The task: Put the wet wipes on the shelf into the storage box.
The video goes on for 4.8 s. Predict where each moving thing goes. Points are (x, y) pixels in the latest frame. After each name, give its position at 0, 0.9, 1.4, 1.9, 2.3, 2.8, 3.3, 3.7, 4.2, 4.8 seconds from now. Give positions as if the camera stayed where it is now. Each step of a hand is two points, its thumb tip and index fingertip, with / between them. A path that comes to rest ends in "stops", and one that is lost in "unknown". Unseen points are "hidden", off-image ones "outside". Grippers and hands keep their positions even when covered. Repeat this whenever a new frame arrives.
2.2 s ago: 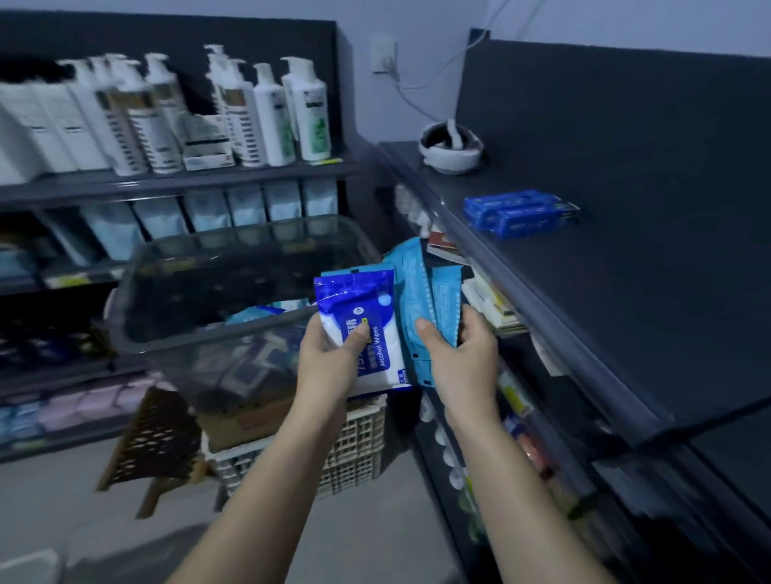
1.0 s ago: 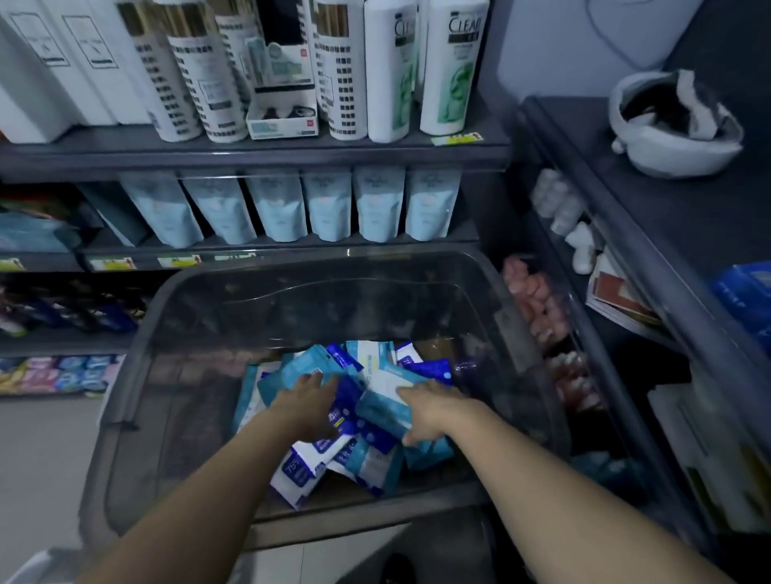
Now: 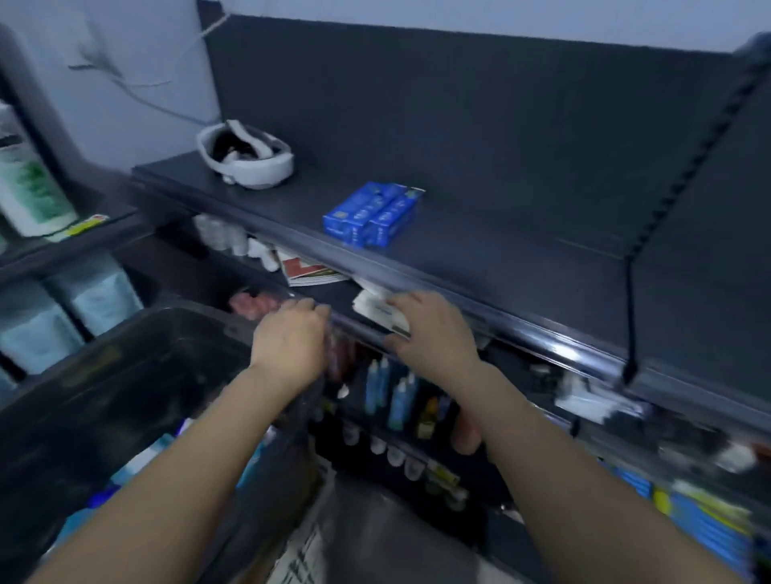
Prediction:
teal-white wipe pack: hidden outside outside outside outside outside outside (608, 393) (200, 496) outside
blue-white wipe packs bunch: hidden outside outside outside outside outside outside (750, 376) (328, 431) (81, 466)
left hand: (321, 332)/(324, 314) outside outside outside outside outside outside (630, 427)/(634, 420) (245, 511)/(246, 520) outside
right hand: (386, 332)/(386, 295) outside outside outside outside outside outside (752, 398)/(735, 348) (363, 443)/(343, 386) (128, 463)/(107, 445)

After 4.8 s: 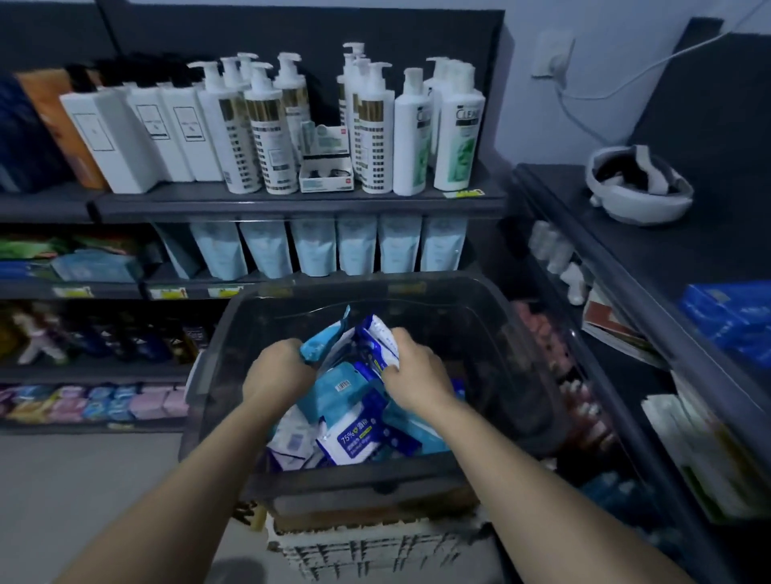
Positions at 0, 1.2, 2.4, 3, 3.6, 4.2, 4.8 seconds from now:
blue-white wipe packs bunch: (377, 343) (371, 414) hidden hidden hidden hidden hidden
left hand: (305, 366)/(308, 363) (376, 363)/(379, 357) unknown
right hand: (394, 363)/(392, 342) (437, 392)/(442, 360) unknown

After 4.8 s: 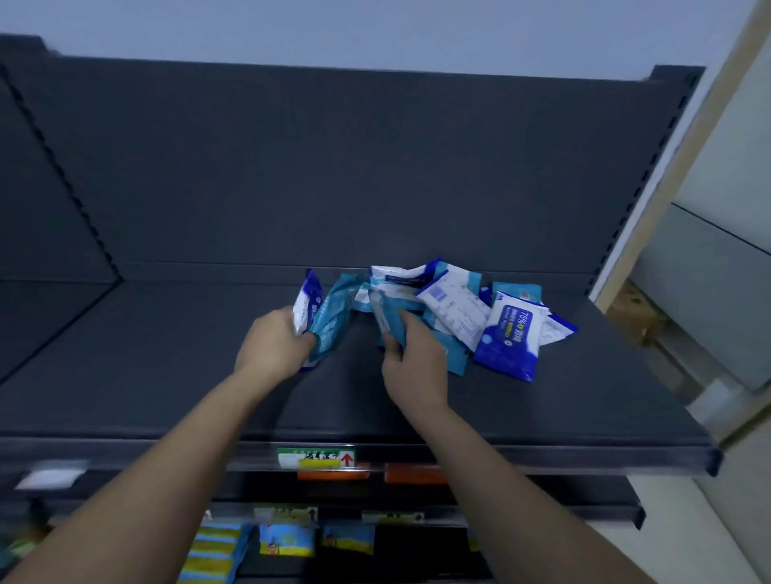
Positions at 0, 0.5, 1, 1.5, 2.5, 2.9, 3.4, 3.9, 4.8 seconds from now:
blue and teal wipe packs bunch: (323, 313) (81, 373) outside hidden hidden hidden hidden hidden hidden
teal-white wipe packs bunch: (388, 319) (130, 357) outside hidden hidden hidden hidden hidden hidden
left hand: (308, 336)/(304, 334) (94, 407)/(92, 397) outside unknown
right hand: (390, 335)/(390, 310) (158, 367)/(152, 348) outside unknown

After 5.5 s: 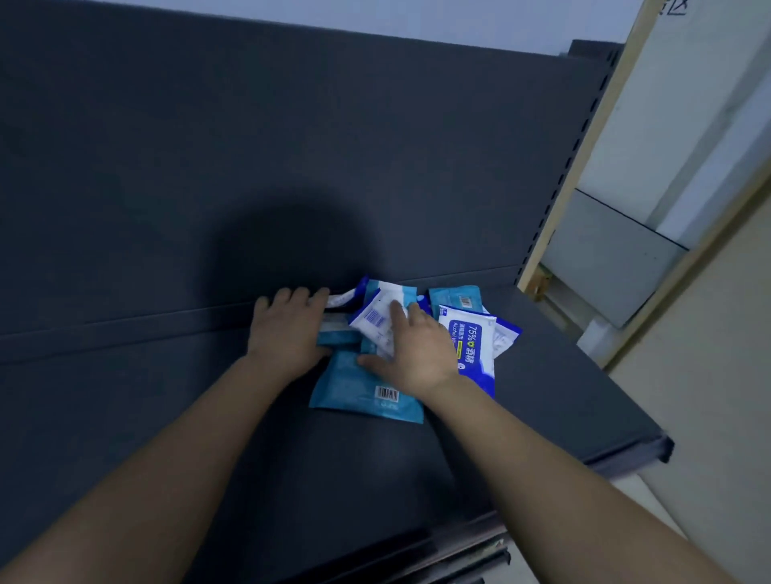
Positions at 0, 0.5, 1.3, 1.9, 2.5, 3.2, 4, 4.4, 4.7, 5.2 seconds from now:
teal and blue wipe packs bunch: (339, 303) (334, 291) outside hidden hidden hidden hidden hidden hidden hidden
teal and white wipe packs bunch: (384, 315) (381, 294) outside hidden hidden hidden hidden hidden hidden hidden
left hand: (332, 346)/(323, 283) (301, 302)/(296, 297) outside unknown
right hand: (358, 353)/(395, 300) (374, 315)/(381, 283) outside unknown

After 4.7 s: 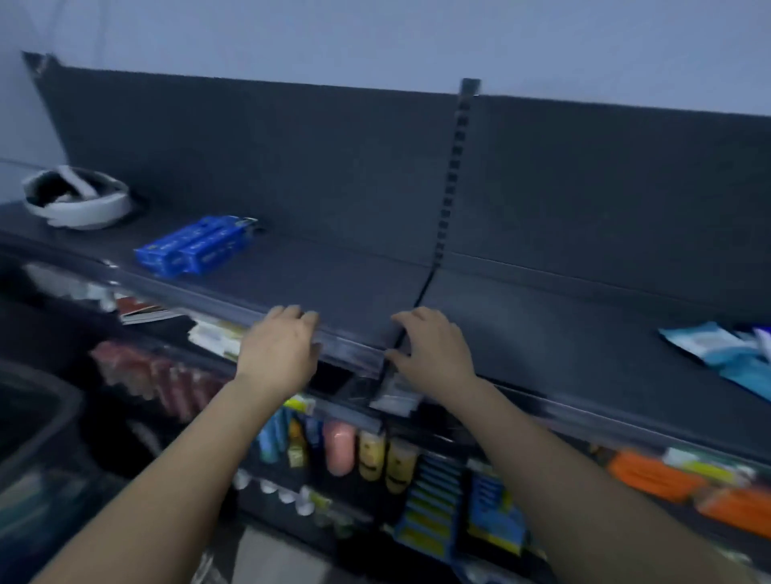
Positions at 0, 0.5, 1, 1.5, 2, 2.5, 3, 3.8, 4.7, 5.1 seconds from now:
teal-white and blue wipe packs bunch: (708, 342) (708, 342) (726, 343) (700, 346) (765, 368) (697, 339) (549, 351) outside outside outside
teal and blue-white wipe packs bunch: (752, 376) (752, 376) (766, 393) outside outside outside (633, 340) (120, 479) outside outside
left hand: (319, 339)/(312, 319) (582, 346)/(573, 328) (750, 366)/(731, 347) (734, 346)/(708, 328) outside (763, 334)/(719, 307) (602, 347)/(585, 330) outside outside outside
right hand: (385, 344)/(391, 312) (656, 388)/(669, 361) outside outside outside outside (649, 342)/(661, 330) (99, 486)/(128, 444) outside outside

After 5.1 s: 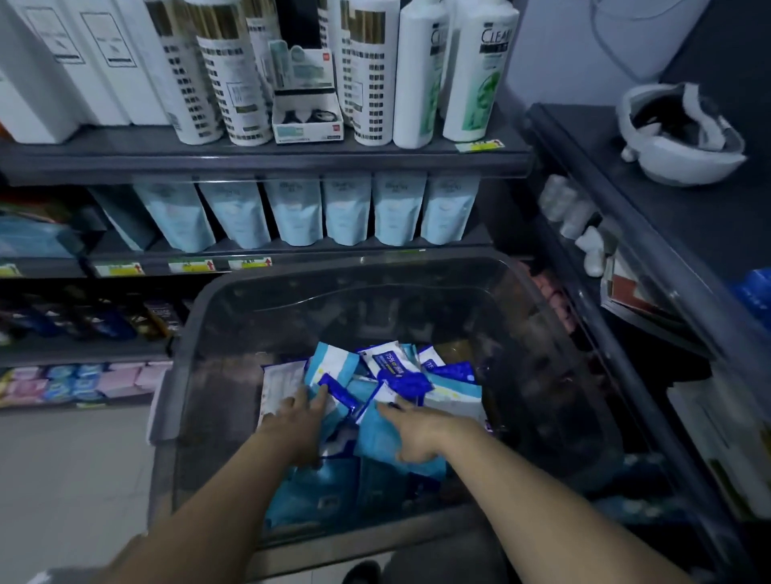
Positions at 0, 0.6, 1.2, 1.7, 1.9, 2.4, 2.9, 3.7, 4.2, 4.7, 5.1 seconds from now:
teal and blue-white wipe packs bunch: (395, 434) (408, 445) hidden hidden hidden hidden hidden hidden hidden hidden hidden
left hand: (322, 465)/(322, 383) (405, 366)/(415, 350) outside unknown
right hand: (404, 448)/(377, 395) (463, 414)/(473, 370) outside unknown

